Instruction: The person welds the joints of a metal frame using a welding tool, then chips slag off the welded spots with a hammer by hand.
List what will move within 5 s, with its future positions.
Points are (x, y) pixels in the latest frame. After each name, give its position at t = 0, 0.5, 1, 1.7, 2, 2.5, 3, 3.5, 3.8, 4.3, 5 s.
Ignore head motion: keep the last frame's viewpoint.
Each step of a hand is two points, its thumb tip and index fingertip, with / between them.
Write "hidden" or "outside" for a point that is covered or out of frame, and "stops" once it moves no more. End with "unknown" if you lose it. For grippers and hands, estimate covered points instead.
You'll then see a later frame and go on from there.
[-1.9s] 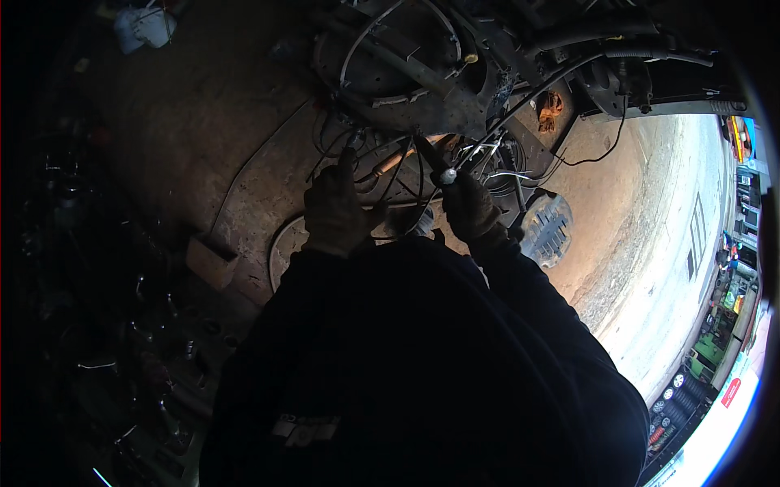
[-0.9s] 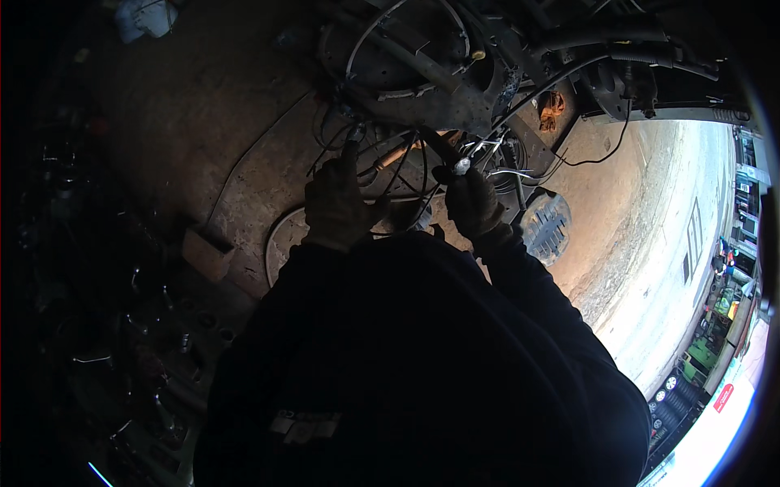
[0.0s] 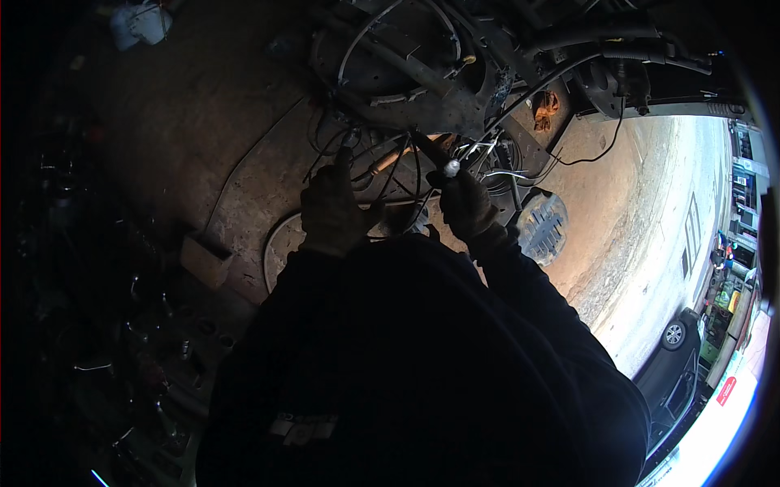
metal chipping hammer: (442, 161) (439, 156) (444, 147) (429, 148) (437, 155) (442, 160) (446, 154) (441, 150) (449, 142) (441, 141) (427, 140)

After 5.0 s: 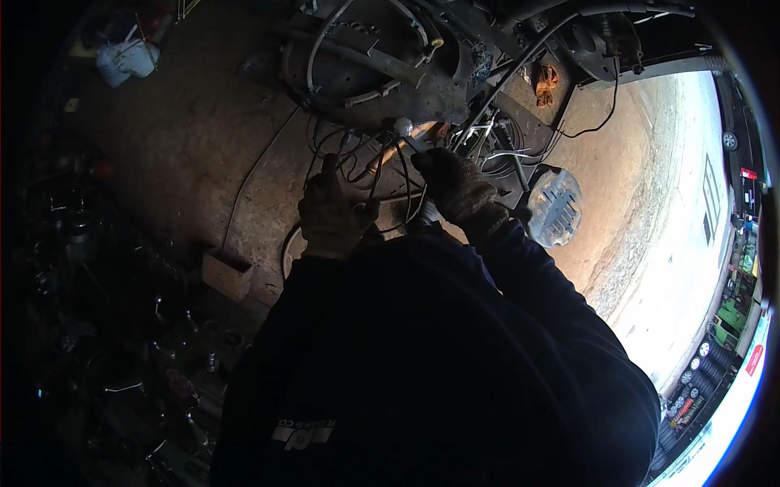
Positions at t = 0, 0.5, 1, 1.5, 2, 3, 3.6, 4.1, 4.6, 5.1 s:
metal chipping hammer: (406, 133) (404, 142) (470, 86) (460, 36) (441, 21) (443, 34) stops
round spoked metal rod frame: (377, 163) (376, 164) (372, 168) (350, 167) (347, 167) (365, 160) (369, 161) (378, 155) stops
welding electrode holder with cable: (636, 6) (636, 6) (636, 6) hidden hidden (636, 5) hidden (537, 146) (448, 164) (436, 161)
left hand: (371, 198)/(333, 153) (371, 199)/(335, 152) (367, 209)/(317, 163) (348, 204)/(287, 164) (350, 203)/(293, 163) (374, 193)/(331, 158) (375, 192)/(338, 153) (380, 183)/(341, 146) (382, 190)/(336, 153) (380, 191)/(338, 153)
right hand: (420, 166)/(413, 156) (426, 171)/(421, 162) (464, 140)/(465, 118) (451, 68)/(457, 54) (425, 41)/(429, 30) outside (659, 20)/(657, 10) (530, 173)/(519, 152) (449, 204)/(458, 178) (444, 199)/(452, 175)

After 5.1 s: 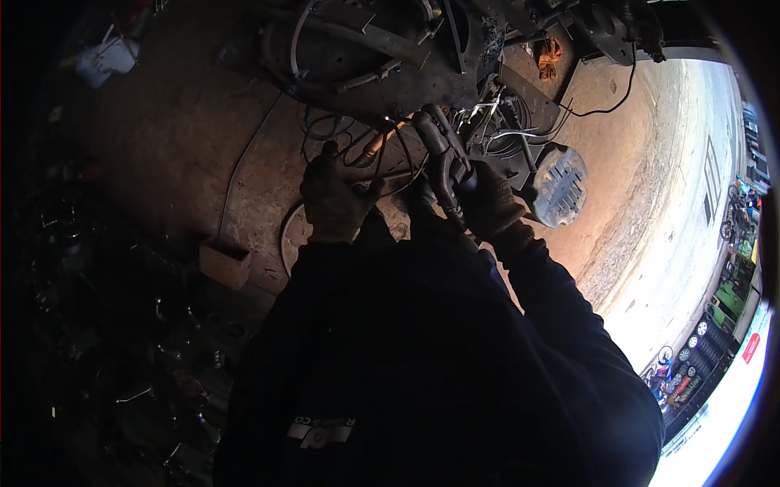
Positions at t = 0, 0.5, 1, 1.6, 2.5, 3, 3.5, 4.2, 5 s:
left hand: (381, 180)/(333, 142) (383, 171)/(341, 136) (379, 173)/(345, 140) (382, 179)/(333, 142) (378, 178)/(335, 137) (379, 179)/(337, 139) (380, 174)/(344, 139) (384, 173)/(345, 128) (380, 178)/(335, 139)
right hand: (452, 189)/(459, 162) (454, 183)/(452, 175) (448, 176)/(445, 167) (447, 191)/(455, 165) (440, 185)/(438, 163) (445, 187)/(452, 166) (442, 187)/(446, 161) (449, 180)/(454, 162) (439, 190)/(445, 163)

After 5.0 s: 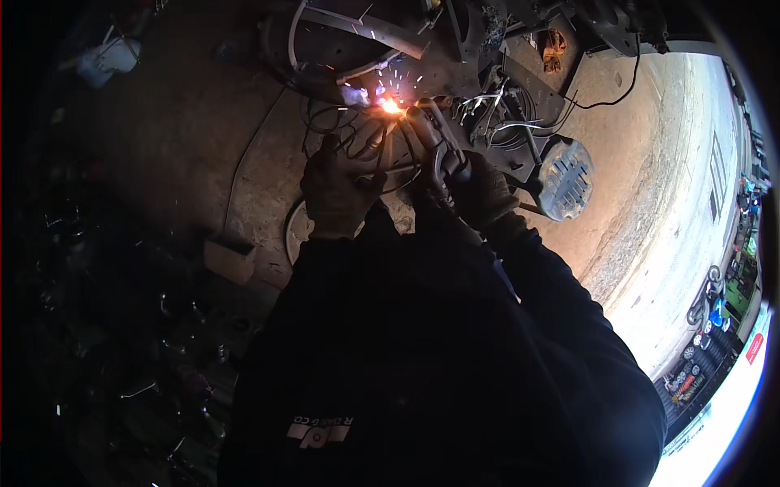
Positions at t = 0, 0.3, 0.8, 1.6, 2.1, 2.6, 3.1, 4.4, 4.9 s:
round spoked metal rod frame: (383, 139) (383, 137) (383, 135) (382, 132) (385, 134) (383, 128) stops
welding electrode holder with cable: (439, 141) (444, 139) (448, 133) (438, 134) (446, 135) (527, 101) hidden hidden hidden
left hand: (384, 171)/(339, 132) (380, 169)/(347, 140) (383, 170)/(359, 135) (384, 166)/(336, 128) (381, 157)/(351, 116) (381, 166)/(334, 123) stops
right hand: (444, 183)/(450, 156) (442, 178)/(444, 150) (452, 168)/(457, 149) (446, 173)/(454, 149) (441, 181)/(446, 139) (506, 132)/(513, 114) unknown

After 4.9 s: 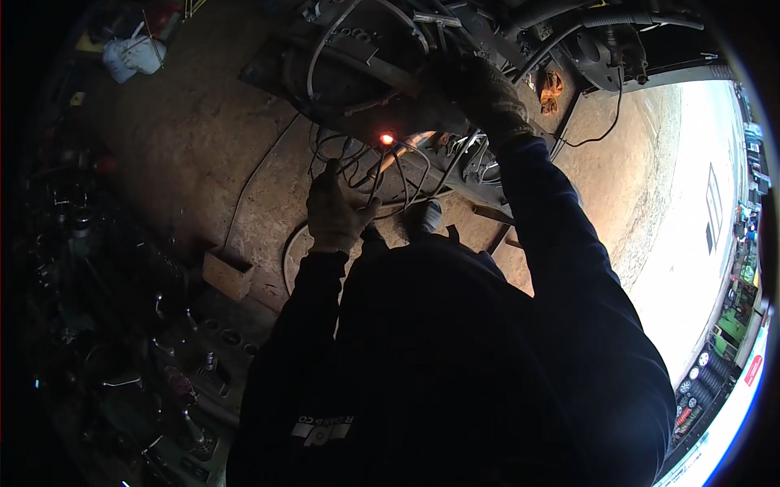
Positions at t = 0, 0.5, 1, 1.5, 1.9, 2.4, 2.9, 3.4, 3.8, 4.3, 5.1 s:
metal chipping hammer: (439, 28) (445, 30) (450, 29) (512, 52) (499, 176) (511, 236) (511, 227) (504, 241) (502, 245) (493, 233) (490, 236)
left hand: (376, 200)/(334, 161) (374, 194)/(337, 155) (375, 197)/(337, 155) (377, 196)/(340, 157) (377, 200)/(337, 159) (383, 197)/(336, 160) (389, 194)/(338, 161) (386, 196)/(344, 156) (389, 193)/(350, 157) stops
right hand: (451, 73)/(458, 53) (432, 65)/(432, 44) (441, 71)/(443, 48) (489, 113)/(489, 101) (490, 200)/(485, 198) (504, 252)/(501, 262) (503, 247)/(503, 253) (497, 264)/(500, 269) (494, 268)/(498, 273) (490, 253)/(492, 263) (488, 261)/(489, 266)

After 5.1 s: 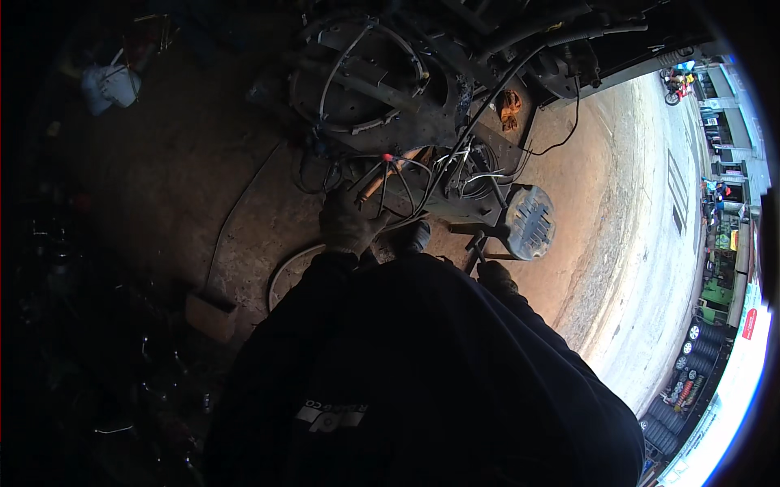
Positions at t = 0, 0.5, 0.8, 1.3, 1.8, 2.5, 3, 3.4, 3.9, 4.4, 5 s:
metal chipping hammer: (477, 245) (474, 246) (476, 208) (423, 175) (408, 172) (413, 167) (406, 164) (412, 142) (482, 182) (463, 216) (417, 202)
right hand: (477, 269)/(478, 274) (472, 263)/(476, 270) (476, 237)/(481, 227) (434, 203)/(436, 180) (422, 201)/(423, 181) (421, 199)/(423, 186) (418, 196)/(418, 183) (425, 185)/(423, 176) (475, 217)/(473, 204) (461, 246)/(463, 237) (431, 224)/(433, 211)

